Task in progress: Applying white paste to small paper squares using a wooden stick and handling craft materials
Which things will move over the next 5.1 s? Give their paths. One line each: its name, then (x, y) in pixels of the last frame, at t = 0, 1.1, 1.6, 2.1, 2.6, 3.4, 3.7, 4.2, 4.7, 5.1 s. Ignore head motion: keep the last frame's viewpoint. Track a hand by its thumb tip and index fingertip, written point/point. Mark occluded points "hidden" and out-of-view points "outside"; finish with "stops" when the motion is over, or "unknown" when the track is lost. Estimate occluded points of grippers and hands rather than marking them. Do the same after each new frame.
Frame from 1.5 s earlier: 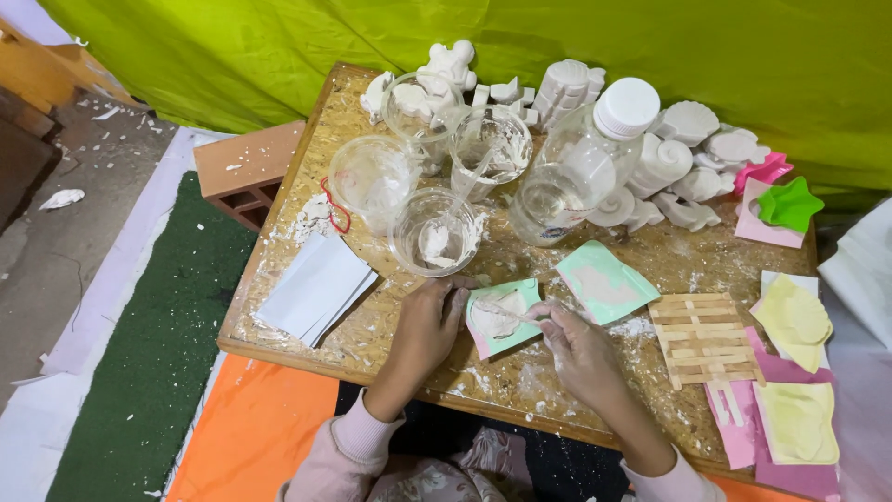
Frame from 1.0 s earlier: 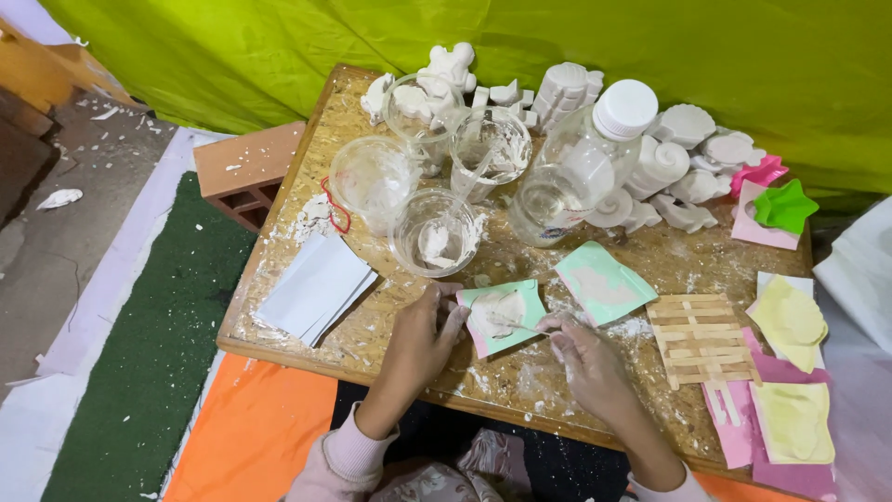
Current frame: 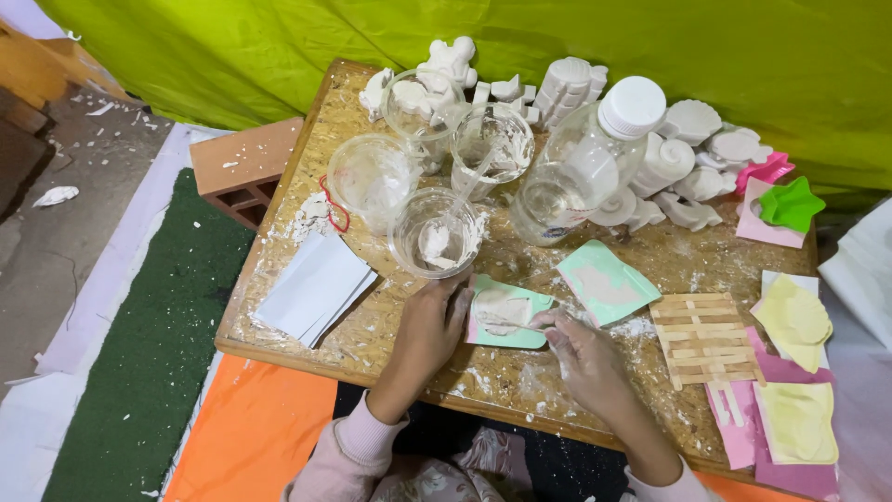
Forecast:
small wooden stick: (513, 325) (511, 326) (510, 314) (510, 318) (519, 311) (512, 321) (525, 304) (520, 303) (523, 303) (512, 323)
left hand: (469, 292)/(472, 269) (462, 312)/(477, 293) (459, 304)/(475, 293) (458, 303)/(461, 304) (463, 310)/(469, 304) (462, 302)/(466, 293) (463, 304)/(463, 304) (465, 305)/(468, 296) (465, 303)/(462, 304) (464, 302)/(469, 292)
right hand: (552, 333)/(535, 320) (553, 333)/(538, 326) (550, 321)/(532, 313) (541, 313)/(527, 306) (568, 330)/(543, 304) (563, 347)/(548, 323) (577, 330)/(553, 298) (578, 324)/(554, 294) (576, 322)/(554, 298) (571, 345)/(533, 316)

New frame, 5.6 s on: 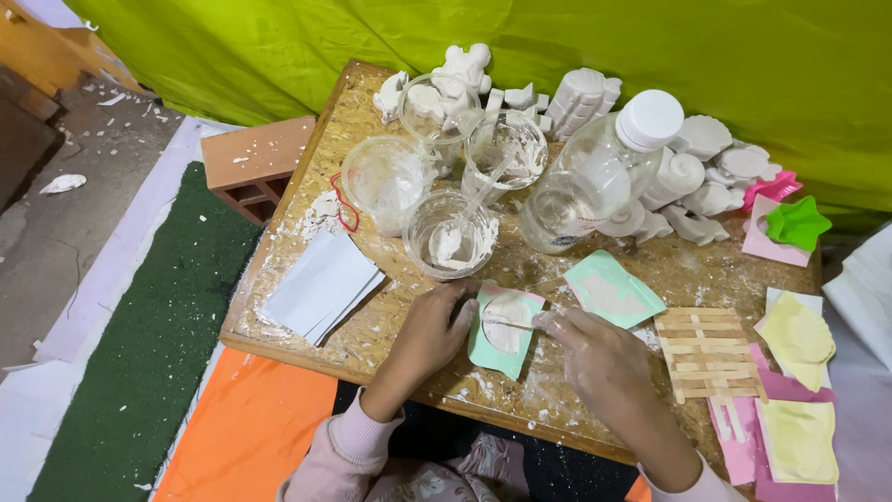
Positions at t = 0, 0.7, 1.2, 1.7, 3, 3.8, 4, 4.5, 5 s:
small wooden stick: (516, 325) (522, 338) (523, 344) (529, 345) (511, 339) (525, 331) (517, 320) (527, 313) (509, 334)
left hand: (475, 303)/(478, 292) (476, 300)/(484, 285) (472, 325)/(482, 310) (473, 319)/(488, 304) (468, 306)/(482, 300) (471, 301)/(483, 297) (470, 301)/(481, 296) (465, 312)/(466, 300) (463, 316)/(468, 307)
right hand: (575, 339)/(543, 322) (564, 361)/(548, 333) (558, 372)/(554, 340) (559, 366)/(555, 348) (562, 365)/(536, 334) (580, 352)/(550, 325) (573, 346)/(545, 320) (586, 348)/(563, 316) (558, 370)/(534, 330)

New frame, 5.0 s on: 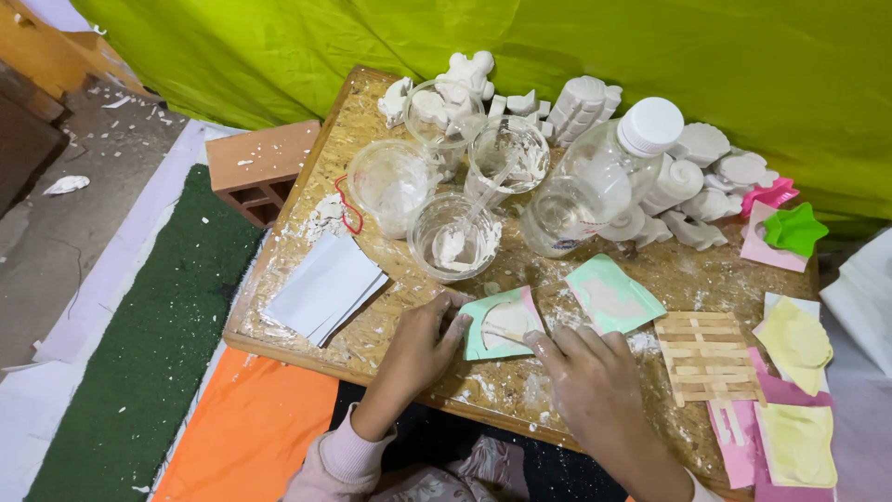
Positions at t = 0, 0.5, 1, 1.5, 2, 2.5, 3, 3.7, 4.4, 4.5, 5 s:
small wooden stick: (511, 336) (514, 323) (512, 328) (515, 322) (510, 343) (511, 321) (540, 321) (510, 332) (521, 323) stops
left hand: (466, 317)/(471, 308) (468, 303)/(473, 295) (467, 301)/(472, 296) (463, 316)/(467, 302) (462, 314)/(471, 306) (465, 306)/(472, 289) (467, 304)/(475, 288) (465, 314)/(472, 308) (476, 306)/(491, 287) stops
right hand: (560, 372)/(536, 331) (562, 351)/(546, 324) (559, 350)/(538, 329) (563, 349)/(553, 314) (562, 359)/(532, 334) (563, 348)/(549, 325) (578, 339)/(561, 316) (557, 358)/(549, 334) (564, 342)/(544, 322) (566, 340)/(544, 322) (575, 331)/(564, 320)

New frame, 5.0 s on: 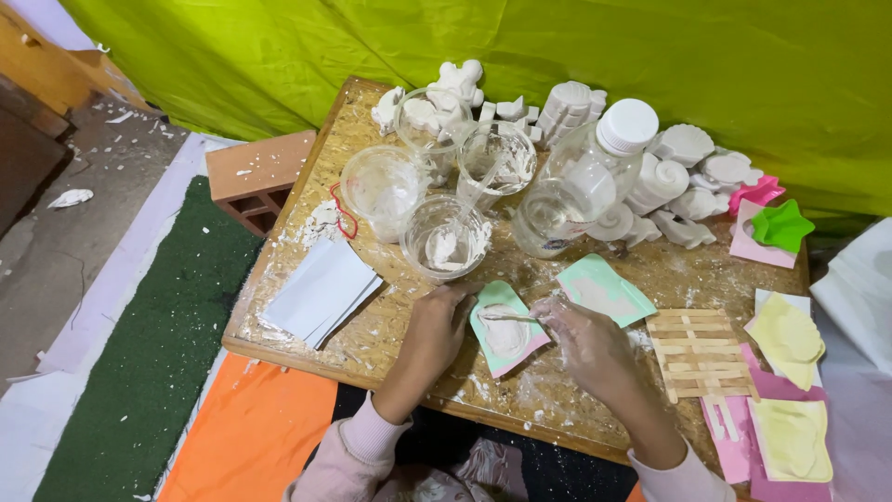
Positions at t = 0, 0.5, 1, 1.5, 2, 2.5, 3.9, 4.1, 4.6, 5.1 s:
left hand: (470, 304)/(482, 291) (468, 296)/(476, 298) (468, 293)/(476, 297) (465, 304)/(469, 294) (469, 315)/(465, 286) (466, 310)/(463, 286) (469, 305)/(469, 281) stops
right hand: (566, 329)/(555, 318) (552, 305)/(531, 300) (546, 309)/(527, 303) (560, 311)/(539, 303) (553, 304)/(546, 297) (566, 306)/(559, 296) (565, 305)/(548, 292) (555, 306)/(542, 289) (563, 316)/(547, 299) (558, 322)/(534, 310)

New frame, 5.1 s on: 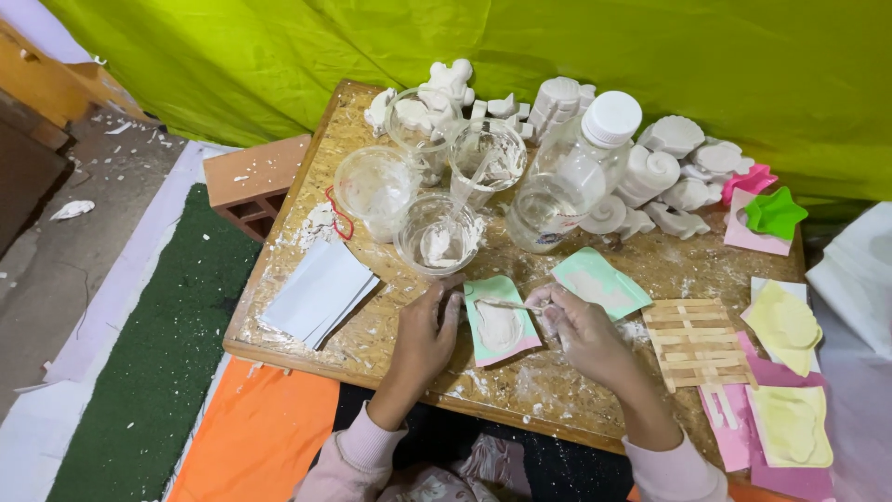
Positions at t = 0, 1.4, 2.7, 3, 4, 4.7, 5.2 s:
small wooden stick: (511, 305) (501, 347) (535, 357) (542, 323) (519, 315) (508, 311) (478, 335)
left hand: (454, 299)/(465, 278) (439, 301)/(463, 278) (467, 308)/(468, 287) (458, 324)/(463, 291) (455, 336)/(456, 304) (459, 343)/(448, 314) (462, 342)/(461, 312)
right hand: (551, 315)/(528, 304) (539, 337)/(531, 326) (570, 378)/(548, 364) (570, 355)/(557, 346) (538, 352)/(534, 348) (526, 341)/(523, 342) (508, 355)/(505, 363)

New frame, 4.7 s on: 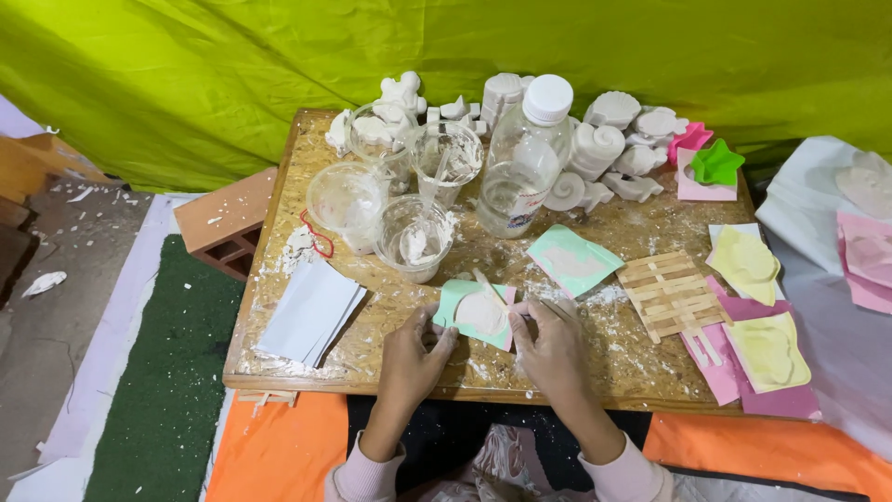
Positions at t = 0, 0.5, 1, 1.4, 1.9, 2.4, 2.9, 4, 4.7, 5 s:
green and pink paper square with white paste: (477, 311) (476, 308) (483, 309) (494, 300) (516, 310) (515, 309) (508, 294) (509, 291) (513, 288) (516, 293)
small wooden stick: (492, 291) (468, 321) (481, 321) (542, 305) (420, 226) (428, 232) hidden hidden hidden hidden
woven wooden stick fan: (672, 294) (672, 294) (672, 294) (672, 294) (672, 294) (672, 294) (673, 291) (691, 375) (646, 278) (686, 235)
left hand: (452, 331)/(437, 307) (455, 330)/(449, 303) (455, 332)/(446, 296) (467, 323)/(446, 276) (478, 301)/(472, 282) (484, 312)/(487, 294) (473, 297)/(476, 283) (477, 300)/(484, 282) (533, 342)/(481, 254) (534, 339)/(485, 250)
right hand: (513, 316)/(511, 318) (500, 333)/(499, 342) (513, 329)/(507, 336) (568, 317)/(558, 319) (447, 207)/(453, 211) (461, 214)/(449, 207) (650, 315)/(689, 279) (723, 349)/(706, 318) (733, 283)/(753, 266) (716, 276)/(747, 265)

